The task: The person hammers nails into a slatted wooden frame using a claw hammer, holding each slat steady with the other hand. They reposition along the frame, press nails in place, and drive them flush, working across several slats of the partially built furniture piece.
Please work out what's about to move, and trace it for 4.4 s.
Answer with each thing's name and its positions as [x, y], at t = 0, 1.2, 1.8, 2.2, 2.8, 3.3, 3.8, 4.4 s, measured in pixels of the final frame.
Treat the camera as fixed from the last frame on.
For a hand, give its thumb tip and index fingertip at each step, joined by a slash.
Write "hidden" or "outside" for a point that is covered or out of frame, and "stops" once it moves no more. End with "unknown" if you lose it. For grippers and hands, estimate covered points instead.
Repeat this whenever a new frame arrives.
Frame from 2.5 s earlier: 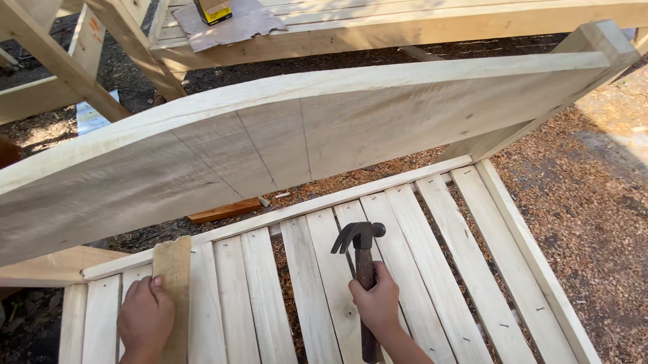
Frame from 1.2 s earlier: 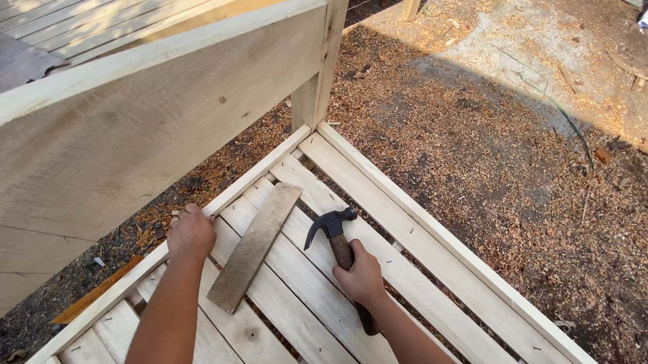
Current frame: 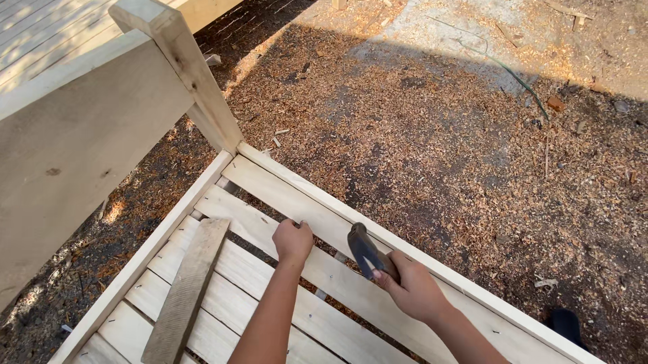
claw hammer: [375, 263] [392, 248] [370, 226] [366, 221] [368, 220] [387, 245] [398, 258] [414, 232]
left hand: [305, 222]/[300, 230] [299, 212]/[301, 227] stops
right hand: [377, 275]/[389, 276] [386, 250]/[390, 261] [349, 221]/[371, 233] [342, 213]/[368, 224] [347, 213]/[366, 222] [375, 248]/[378, 252] [390, 260]/[395, 270] [404, 241]/[403, 246]

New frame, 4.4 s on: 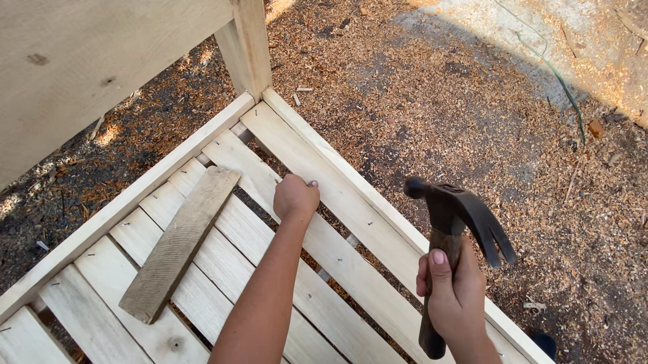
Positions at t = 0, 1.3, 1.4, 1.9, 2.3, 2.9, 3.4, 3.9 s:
claw hammer: [446, 243] [487, 227] [471, 245] [422, 246] [416, 245] [388, 257] [395, 253] [401, 255]
left hand: [315, 186]/[310, 197] [315, 186]/[306, 193] [316, 185]/[306, 193] [316, 183]/[307, 190] [315, 184]/[306, 191] [311, 185]/[312, 202] [291, 170]/[269, 151] [284, 148]/[259, 136]
right hand: [434, 250]/[428, 253] [449, 262]/[462, 248] [426, 264]/[445, 245] [398, 261]/[414, 252] [396, 260]/[409, 259] [379, 273]/[393, 272] [385, 272]/[400, 273] [391, 272]/[411, 250]

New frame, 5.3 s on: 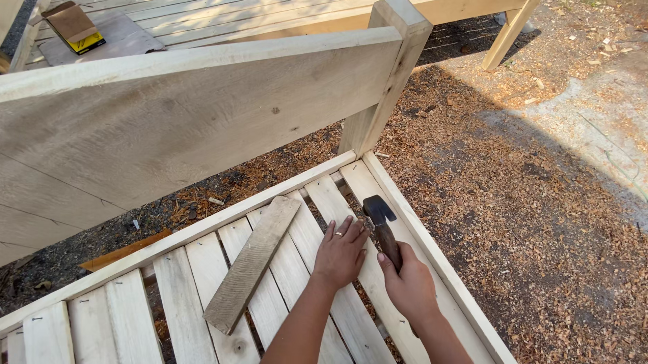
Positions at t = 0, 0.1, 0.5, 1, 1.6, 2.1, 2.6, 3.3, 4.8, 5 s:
claw hammer: [386, 235] [397, 252] [433, 285] [417, 249] [415, 247] [408, 240] [393, 196] [403, 240] stops
pointed wooden wedge: [253, 264] [253, 264] [253, 264] [253, 264] [253, 264] [253, 264] [253, 264] [294, 226] [333, 189] [335, 186]
left hand: [363, 252]/[365, 230] [365, 236]/[364, 226] [373, 227]/[357, 227] [368, 231]/[355, 235] [367, 231]/[356, 234] [350, 238]/[337, 211] [335, 242]/[327, 219] [304, 253]/[274, 236] [328, 201]/[308, 170] [355, 199]/[332, 166]
right hand: [382, 257]/[392, 252] [388, 268]/[394, 269] [425, 302]/[434, 301] [413, 269]/[424, 261] [412, 266]/[425, 264] [402, 255]/[415, 249] [387, 212]/[402, 215] [396, 249]/[402, 259] stops

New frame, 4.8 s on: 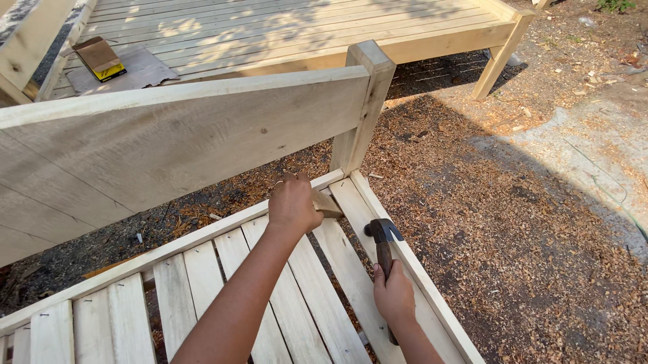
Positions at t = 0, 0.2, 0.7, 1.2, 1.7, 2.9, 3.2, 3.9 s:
claw hammer: [384, 255] [387, 255] [394, 221] [353, 300] [428, 298] [418, 289] stops
pointed wooden wedge: [324, 205] [325, 203] [331, 201] [322, 198] [282, 250] [289, 238] [298, 199] [305, 190]
pale wooden slat: [350, 278] [350, 278] [350, 278] [350, 278] [350, 278] [350, 272] [359, 279] [363, 286]
left hand: [318, 216]/[301, 186] [342, 214]/[322, 183] [350, 212]/[330, 184] [341, 198]/[315, 170] [294, 201]/[274, 186] [286, 201]/[272, 191] [316, 195]/[288, 166] [323, 191]/[290, 160]
right hand: [377, 265]/[387, 274] [378, 262]/[387, 270] [386, 238]/[394, 241] [353, 318]/[363, 320] [427, 322]/[449, 306] [326, 249]/[358, 208] [332, 255]/[362, 213] [337, 259]/[365, 218]

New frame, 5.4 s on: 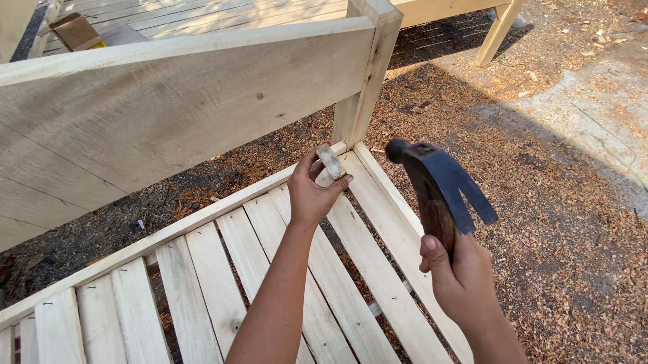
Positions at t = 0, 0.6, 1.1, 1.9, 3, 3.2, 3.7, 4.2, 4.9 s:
claw hammer: [436, 210] [391, 189] [404, 223] [400, 225] [354, 202] [352, 196] [348, 193] [347, 197] [380, 175]
pointed wooden wedge: [331, 167] [327, 185] [316, 183] [327, 186] [268, 236] [265, 237] [256, 249] stops
left hand: [351, 177]/[324, 146] [344, 192]/[319, 170] [322, 193]/[297, 171] [317, 186]/[302, 170] [244, 282]/[225, 254] [262, 259]/[249, 257] [386, 225]/[354, 203] [385, 223]/[355, 205] [377, 221]/[353, 203]
right hand: [429, 240]/[430, 243] [394, 209]/[407, 222] [407, 239]/[424, 245] [401, 243]/[414, 254] [356, 214]/[376, 208] [354, 206]/[370, 199] [352, 202]/[368, 195] [354, 207]/[371, 199] [373, 184]/[381, 199]

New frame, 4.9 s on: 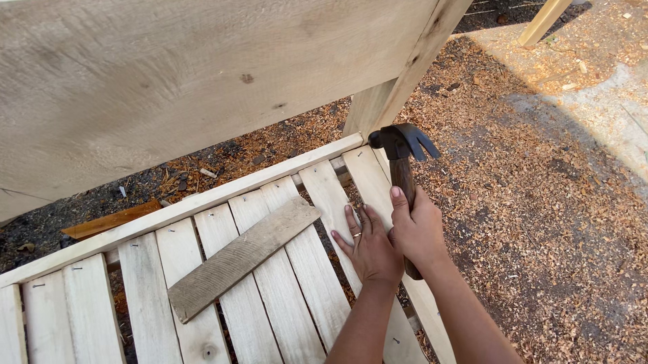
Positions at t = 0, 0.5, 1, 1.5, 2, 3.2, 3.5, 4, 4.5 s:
claw hammer: [401, 177] [382, 174] [390, 165] [427, 159] [397, 159] [374, 166] [381, 166] [480, 248] [472, 269]
left hand: [390, 230]/[364, 204] [403, 244]/[370, 209] [391, 225]/[370, 203] [397, 223]/[369, 200] [393, 222]/[374, 194] [396, 216]/[372, 185] [397, 212]/[366, 185] [380, 232]/[374, 195] [351, 252]/[328, 223]
right hand: [394, 191]/[400, 207] [373, 172]/[385, 193] [382, 172]/[378, 197] [409, 174]/[395, 190] [385, 166]/[381, 184] [368, 170]/[373, 197] [372, 170]/[377, 199] [453, 257]/[458, 272] [452, 280]/[470, 292]

